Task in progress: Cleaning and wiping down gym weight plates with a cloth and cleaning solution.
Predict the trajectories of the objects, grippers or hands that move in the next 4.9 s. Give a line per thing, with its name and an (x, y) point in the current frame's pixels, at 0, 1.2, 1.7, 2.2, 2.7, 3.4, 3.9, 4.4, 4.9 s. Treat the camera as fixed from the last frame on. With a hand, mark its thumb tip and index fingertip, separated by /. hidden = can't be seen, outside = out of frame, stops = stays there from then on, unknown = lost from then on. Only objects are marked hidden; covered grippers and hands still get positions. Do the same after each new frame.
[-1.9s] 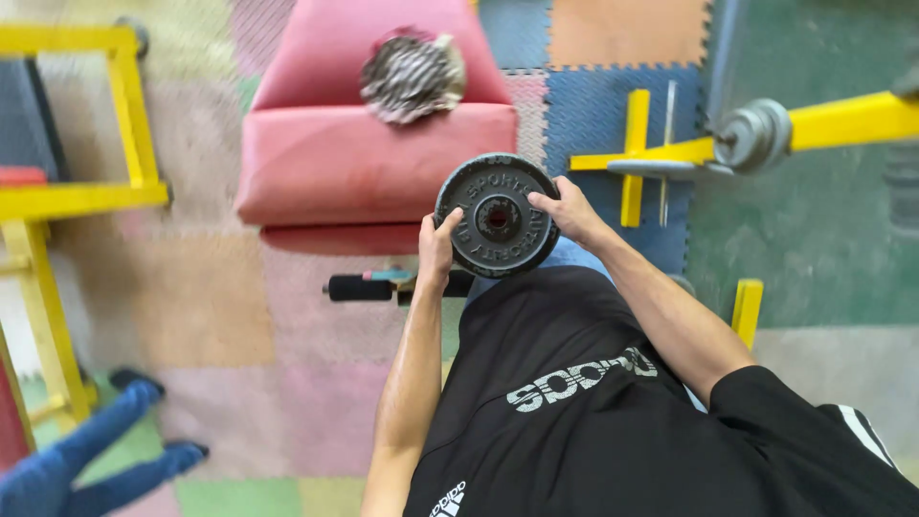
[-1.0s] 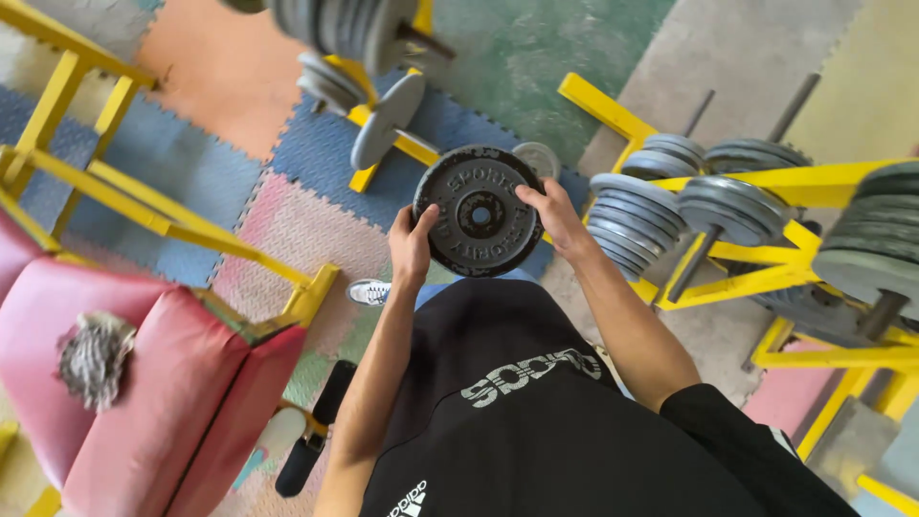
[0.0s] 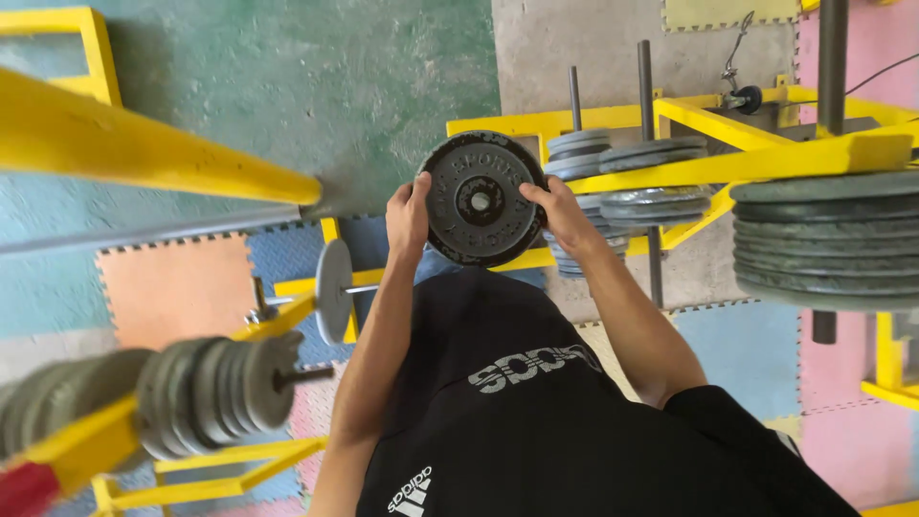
black weight plate: (480, 200) outside (657, 17) (664, 21) outside (658, 21) (647, 37) (655, 40) (649, 93)
left hand: (423, 174)/(427, 188) outside outside outside outside/(676, 9) (664, 29)/(670, 39) (651, 53)/(658, 61) (662, 54)/(671, 63) (671, 99)/(680, 106)
right hand: (525, 185)/(520, 183) (671, 2)/(663, 9) (676, 63)/(678, 62) (684, 48)/(682, 57) outside/(678, 15) (640, 8)/(649, 22) (639, 15)/(641, 34) (641, 21)/(645, 38) (619, 87)/(613, 102)

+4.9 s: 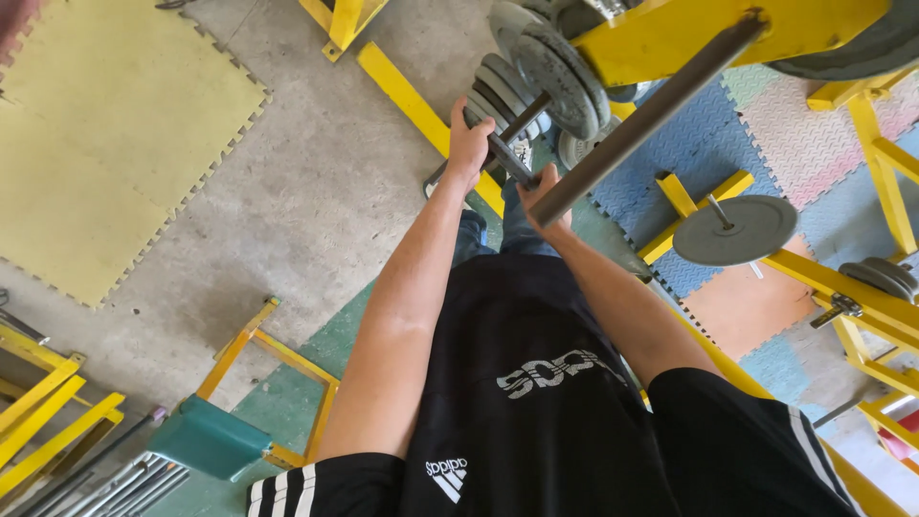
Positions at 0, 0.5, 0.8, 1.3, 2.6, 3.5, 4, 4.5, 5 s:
black weight plate: (500, 148) (528, 113) (535, 103) (535, 94) (544, 128) stops
grey 4.5 kg weight plate: (579, 148) (579, 148) (579, 148) (579, 148) (579, 148) (579, 148) (586, 153) (591, 157) (659, 181)
left hand: (490, 120)/(472, 95) (526, 93)/(487, 72) (537, 83)/(499, 58) (530, 81)/(501, 55) (655, 212)/(635, 180) (609, 159)/(603, 142) (580, 145)/(562, 130) (588, 139)/(572, 134) (666, 149)/(641, 144)
right hand: (517, 183)/(538, 179) (547, 159)/(563, 158) (551, 149)/(565, 153) (570, 146)/(582, 139) (710, 241)/(704, 241) (656, 176)/(651, 179) (607, 160)/(613, 158) (611, 163)/(611, 169) (685, 187)/(686, 207)

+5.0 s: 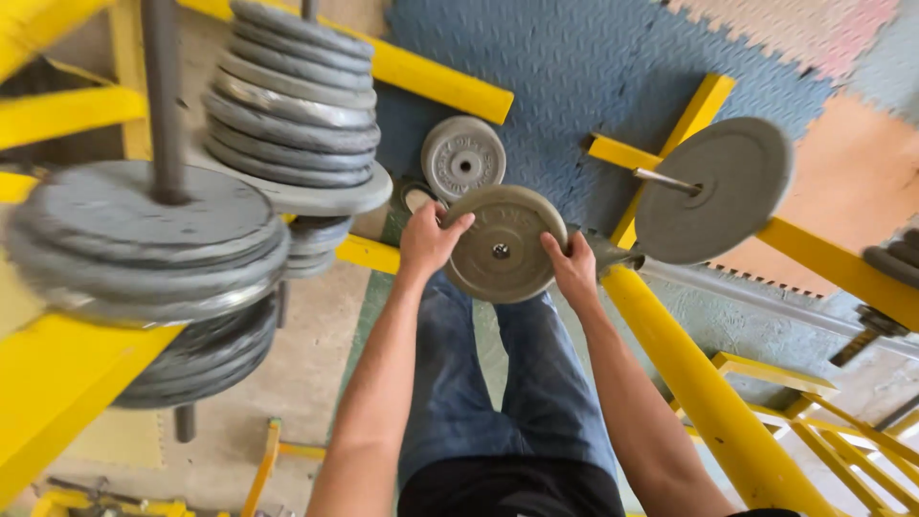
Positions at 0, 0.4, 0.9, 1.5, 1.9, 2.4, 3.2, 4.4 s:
grey 4.5 kg weight plate: (501, 246) (516, 328) (523, 468) outside outside hidden hidden hidden
left hand: (472, 218)/(443, 218) (443, 307)/(420, 297) (399, 514)/(336, 466) outside/(711, 109) unknown
right hand: (545, 235)/(565, 254) (597, 293)/(621, 310) (661, 432)/(698, 445) outside unknown

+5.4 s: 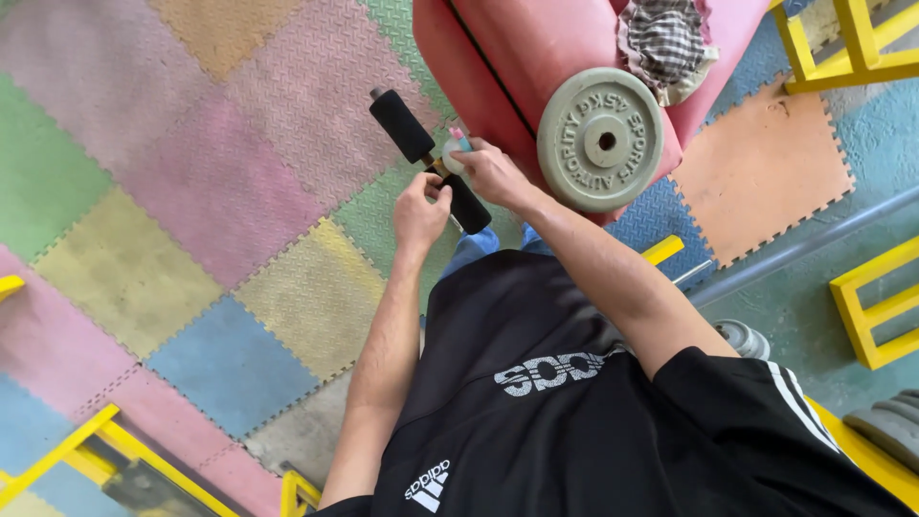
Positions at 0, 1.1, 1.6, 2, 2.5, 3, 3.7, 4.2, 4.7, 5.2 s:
checkered cleaning cloth: (666, 46) (666, 46) (666, 46) (666, 46) (666, 46) (666, 46) (664, 32) (657, 53) (579, 157) (574, 161)
spray bottle with blue and pink nozzle: (457, 151) (518, 208) (530, 208) (490, 187) (456, 156) (454, 151) stops
left hand: (449, 188)/(439, 181) (584, 190)/(563, 191) (578, 211)/(587, 174) (511, 199)/(521, 160) (464, 205)/(438, 159) (456, 187)/(436, 158) (573, 132)/(558, 104) (577, 139)/(552, 111) (550, 121)/(536, 107) (537, 132)/(530, 117)
right hand: (472, 170)/(450, 151) (716, 141)/(707, 129) (631, 165)/(618, 175) (507, 188)/(516, 191) (461, 162)/(467, 158) (467, 147)/(472, 131) (676, 56)/(663, 33) (669, 70)/(678, 47) (585, 194)/(569, 155) (567, 191)/(566, 149)

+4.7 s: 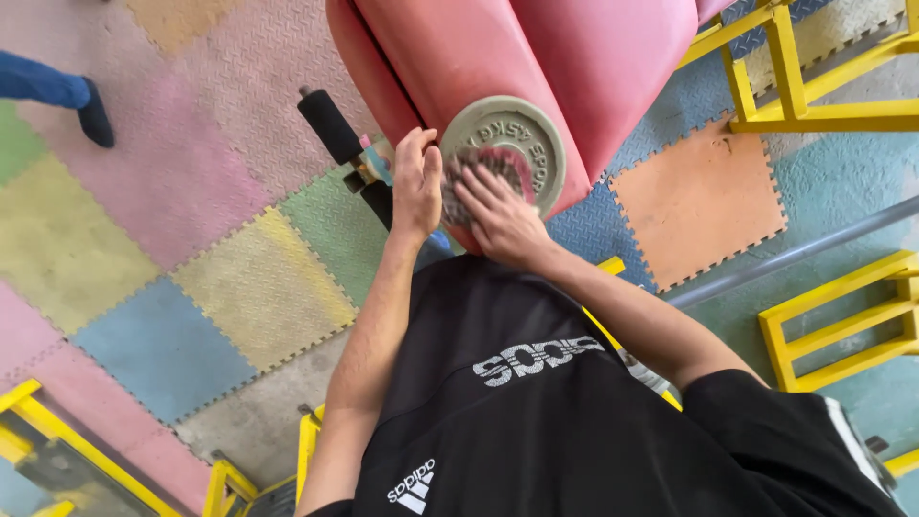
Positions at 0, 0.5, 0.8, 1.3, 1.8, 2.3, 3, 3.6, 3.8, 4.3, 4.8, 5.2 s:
checkered cleaning cloth: (485, 182) (481, 186) (471, 159) (476, 132) (472, 111) (474, 119) (483, 171) (492, 180) (502, 169) (500, 156) (505, 152) (505, 144)
left hand: (433, 149)/(430, 132) (420, 158)/(424, 142) (420, 158)/(426, 144) (417, 157)/(422, 141) (396, 159)/(399, 142) (407, 152)/(410, 136) (441, 160)/(443, 143) (460, 169)/(453, 146) stops
right hand: (477, 221)/(463, 182) (461, 216)/(459, 176) (454, 185)/(456, 148) (445, 177)/(436, 140) (455, 139)/(454, 107) (441, 150)/(448, 112) (439, 209)/(442, 166) (490, 184)/(493, 163) (506, 159)/(514, 153) (483, 182)/(483, 166) (492, 169)/(491, 154) (495, 167)/(496, 148)

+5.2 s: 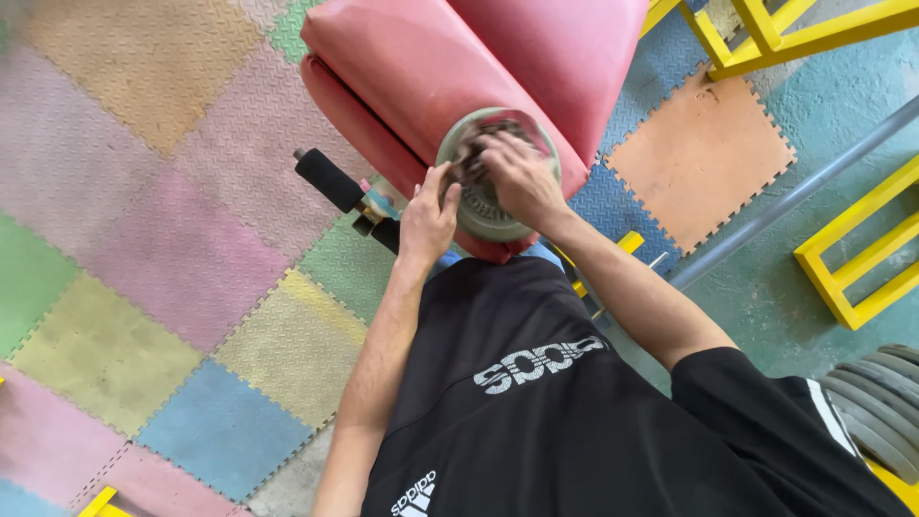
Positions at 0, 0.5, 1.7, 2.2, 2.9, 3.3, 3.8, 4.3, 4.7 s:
grey 4.5 kg weight plate: (498, 174) (495, 174) (498, 174) (500, 174) (498, 172) (500, 175) (496, 174) (534, 167) (525, 149)
checkered cleaning cloth: (495, 148) (518, 156) (530, 127) (525, 125) (467, 197) (550, 184) (539, 209) (601, 166) (567, 156)
left hand: (457, 185)/(447, 163) (450, 181)/(445, 164) (449, 186)/(443, 163) (452, 193)/(443, 163) (433, 175)/(434, 158) (483, 215)/(491, 178) (482, 237)/(527, 185) (544, 226)/(550, 163) (520, 151)/(510, 125)
right hand: (491, 171)/(488, 154) (489, 192)/(509, 147) (522, 159)/(528, 123) (530, 154)/(517, 129) (458, 244)/(440, 209) (565, 225)/(534, 202) (550, 237)/(528, 221) (606, 194)/(601, 169) (583, 185)/(574, 151)

